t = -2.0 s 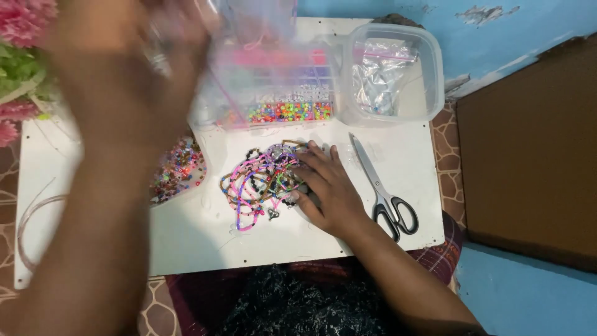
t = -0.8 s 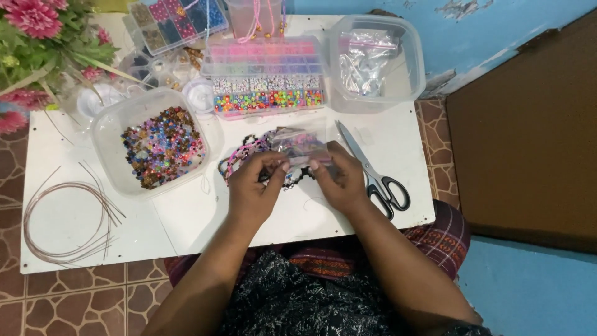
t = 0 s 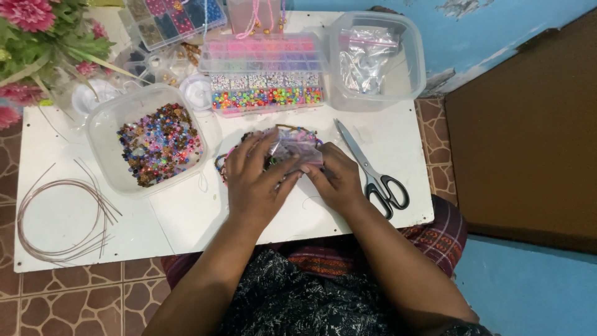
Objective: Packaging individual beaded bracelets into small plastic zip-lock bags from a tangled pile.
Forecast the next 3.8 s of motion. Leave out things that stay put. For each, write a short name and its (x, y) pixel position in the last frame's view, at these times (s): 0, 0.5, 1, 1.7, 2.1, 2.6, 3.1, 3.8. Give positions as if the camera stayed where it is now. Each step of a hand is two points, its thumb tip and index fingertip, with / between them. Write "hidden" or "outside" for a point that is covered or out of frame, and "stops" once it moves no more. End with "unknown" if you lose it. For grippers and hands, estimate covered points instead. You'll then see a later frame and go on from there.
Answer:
small clear zip-lock bag: (298, 149) (298, 150) (294, 151) (301, 167) (292, 165) (281, 159) (211, 148) (212, 161)
pink and purple beaded bracelet: (238, 150) (238, 150) (238, 150) (238, 150) (238, 150) (238, 150) (245, 166) (249, 165)
left hand: (300, 168)/(297, 159) (294, 167)/(296, 162) (292, 173)/(294, 151) (314, 193)/(312, 130) (311, 188)/(300, 129) (300, 189)/(295, 131) (225, 160)/(227, 114) (222, 175)/(224, 128)
right hand: (302, 160)/(305, 166) (301, 161)/(305, 169) (315, 161)/(317, 157) (311, 166)/(319, 155) (315, 162)/(307, 157) (301, 158)/(292, 164) (251, 195)/(246, 192) (256, 185)/(263, 187)

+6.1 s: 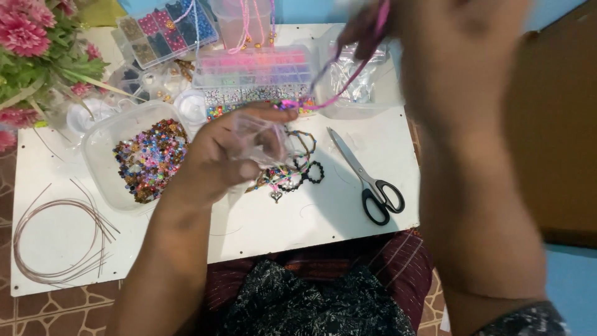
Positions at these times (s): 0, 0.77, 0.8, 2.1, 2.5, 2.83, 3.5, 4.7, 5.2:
small clear zip-lock bag: (254, 147) (249, 139) (249, 139) (249, 145) (249, 152) (240, 141) (251, 123) (280, 184) (289, 182)
pink and purple beaded bracelet: (340, 75) (277, 128) (278, 128) (270, 137) (262, 144) (261, 131) (291, 105) (316, 114) (307, 123)
pink and black beaded bracelet: hidden hidden hidden (293, 139) (315, 124) (294, 140) (293, 156) (317, 170) (317, 170)
left hand: (258, 166)/(281, 123) (237, 153)/(280, 106) (237, 153)/(280, 106) (252, 156)/(261, 116) (249, 159)/(263, 123) (241, 157)/(260, 108) (233, 161)/(288, 73) (295, 218)/(308, 160) (309, 218)/(320, 159)
right hand: outside/(376, 13) (295, 136)/(294, 136) (294, 138)/(293, 138) (294, 138)/(284, 122) (340, 107)/(334, 96) (314, 138)/(306, 132) (266, 159)/(264, 143) (318, 86)/(297, 106) (304, 97)/(281, 112)

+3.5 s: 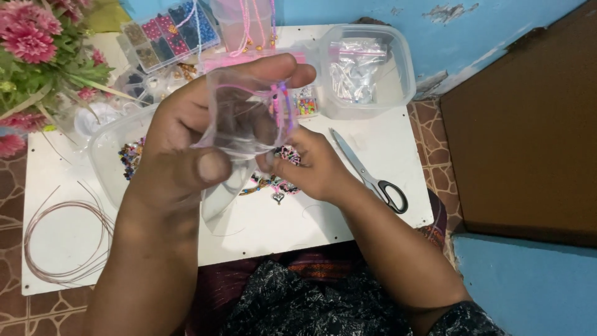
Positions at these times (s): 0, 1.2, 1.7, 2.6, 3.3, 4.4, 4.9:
small clear zip-lock bag: (241, 126) (277, 185) (286, 184) (280, 146) (292, 181) (284, 152) (277, 146)
pink and purple beaded bracelet: (282, 107) (312, 115) (303, 124) (297, 130) (294, 145) (306, 127) (302, 128)
pink and black beaded bracelet: (289, 157) (310, 171) stops
left hand: (221, 164)/(279, 75) (293, 219)/(306, 161) (307, 219)/(318, 160) (280, 159)/(297, 111) (310, 204)/(307, 157) (312, 158)/(259, 100) (297, 158)/(267, 120)
right hand: (264, 161)/(263, 144) (314, 87)/(293, 107) (299, 98)/(277, 114) (322, 134)/(319, 140) (308, 137)/(292, 135) (307, 129)/(293, 118) (306, 127)/(301, 122)

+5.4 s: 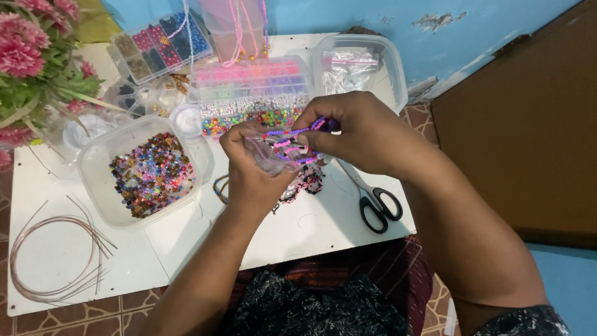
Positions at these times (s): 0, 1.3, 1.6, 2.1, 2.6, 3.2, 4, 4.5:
small clear zip-lock bag: (272, 157) (281, 163) (282, 166) (282, 167) (277, 168) (285, 171) stops
pink and purple beaded bracelet: (297, 140) (300, 141) (287, 147) (287, 161) (284, 156) (292, 158) (283, 172) (285, 172)
left hand: (292, 163)/(253, 136) (295, 164)/(281, 123) (295, 162)/(278, 116) (279, 154)/(273, 113) (273, 153)/(274, 123) (280, 166)/(280, 144) (271, 144)/(269, 107) (267, 149)/(260, 108)
right hand: (304, 139)/(298, 135) (301, 146)/(290, 133) (297, 137)/(290, 129) (288, 142)/(279, 145) (306, 129)/(287, 112) (312, 146)/(303, 133) (301, 157)/(286, 152) (299, 152)/(281, 144)

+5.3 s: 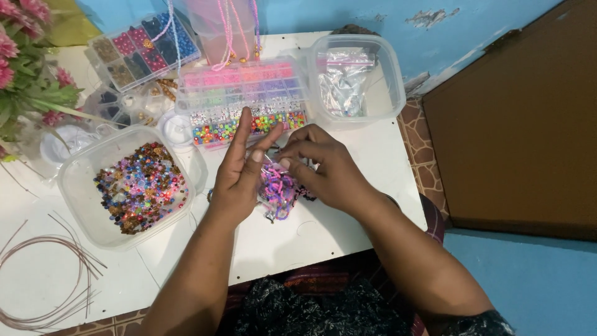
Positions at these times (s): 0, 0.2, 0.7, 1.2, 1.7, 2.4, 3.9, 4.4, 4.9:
small clear zip-lock bag: (277, 184) (275, 186) (277, 176) (272, 173) (276, 173) stops
left hand: (261, 153)/(247, 109) (257, 150)/(244, 109) (267, 155)/(265, 128) (260, 149)/(261, 139) (266, 154)/(259, 142) (274, 156)/(261, 135) (273, 158)/(266, 127) (266, 153)/(252, 119) (256, 152)/(248, 114)
right hand: (284, 162)/(279, 161) (280, 177)/(277, 167) (292, 162)/(288, 154) (284, 155)/(284, 154) (289, 153)/(292, 153) (287, 155)/(288, 155) (291, 156)/(291, 156) (297, 154)/(298, 154) (299, 150)/(300, 152)

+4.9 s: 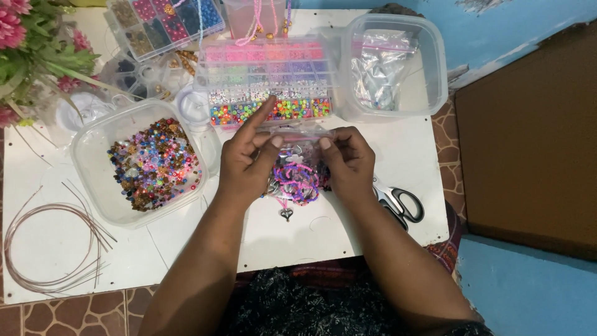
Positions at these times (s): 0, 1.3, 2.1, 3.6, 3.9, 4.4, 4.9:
small clear zip-lock bag: (298, 166) (298, 174) (311, 148) (371, 99) hidden hidden hidden
pink and purple beaded bracelet: (297, 182) (297, 190) (301, 159) (369, 100) hidden hidden hidden
light pink beaded strand with gold beads: (256, 24) (256, 24) (256, 24) (256, 24) (256, 24) outside outside
left hand: (277, 142)/(272, 100) (297, 154)/(289, 115) (307, 168)/(300, 147) (294, 148)/(297, 138) (295, 149)/(298, 139) (296, 149)/(298, 138) (296, 148)/(302, 135)
right hand: (322, 143)/(322, 145) (311, 154)/(309, 151) (341, 132)/(332, 129) (322, 23)/outside (253, 27)/(256, 6) (264, 0)/(269, 16) outside

